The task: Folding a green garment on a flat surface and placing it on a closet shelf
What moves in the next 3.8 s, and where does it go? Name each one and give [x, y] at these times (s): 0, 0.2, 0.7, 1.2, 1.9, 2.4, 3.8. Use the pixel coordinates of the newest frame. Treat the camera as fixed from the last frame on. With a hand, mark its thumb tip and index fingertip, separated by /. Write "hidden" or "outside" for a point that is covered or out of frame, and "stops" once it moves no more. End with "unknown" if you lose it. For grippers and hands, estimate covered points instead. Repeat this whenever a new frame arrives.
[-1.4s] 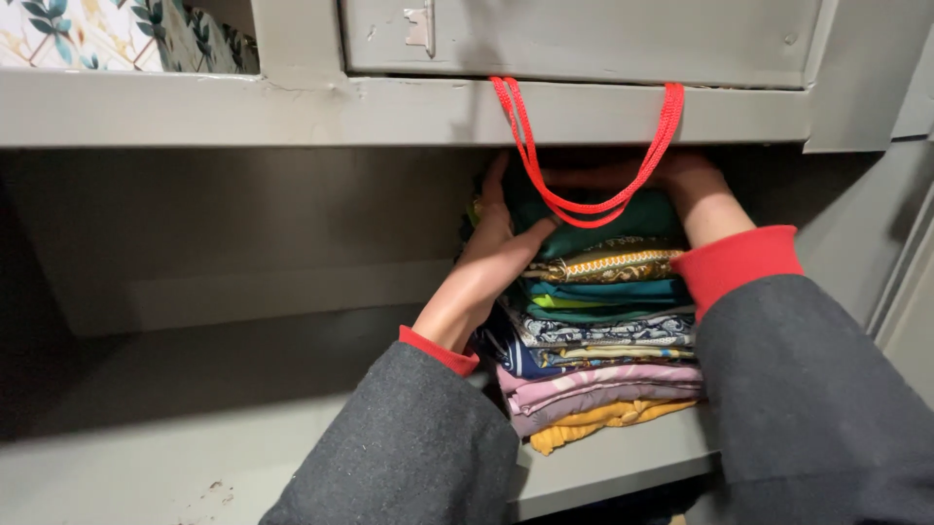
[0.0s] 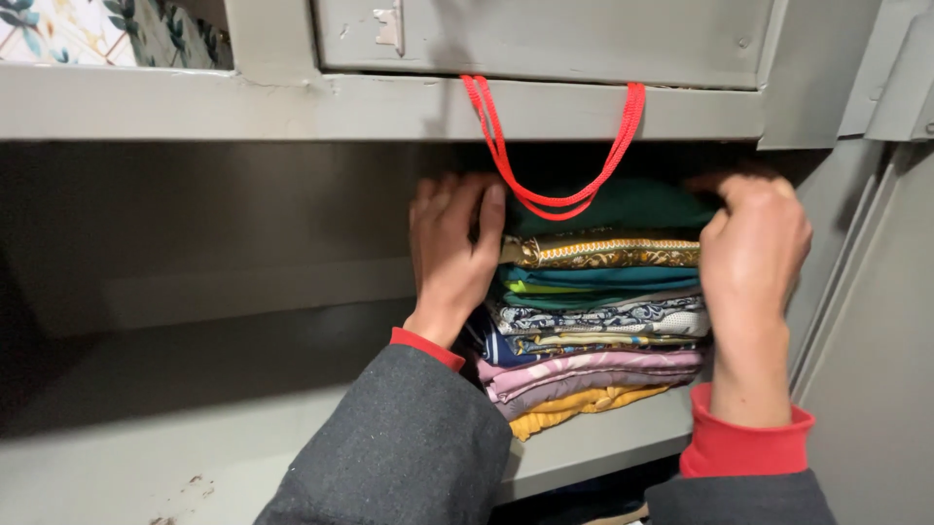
left hand: [496, 196]/[500, 194] [510, 196]/[517, 189] [500, 201]/[506, 173] [505, 211]/[511, 179] [496, 213]/[509, 192] [481, 263]/[470, 203] [446, 507]/[445, 459]
right hand: [735, 224]/[704, 204] [650, 171]/[644, 170] [599, 157]/[607, 172] [601, 154]/[617, 164] [588, 167]/[592, 186] [574, 277]/[616, 209] [498, 478]/[479, 444]

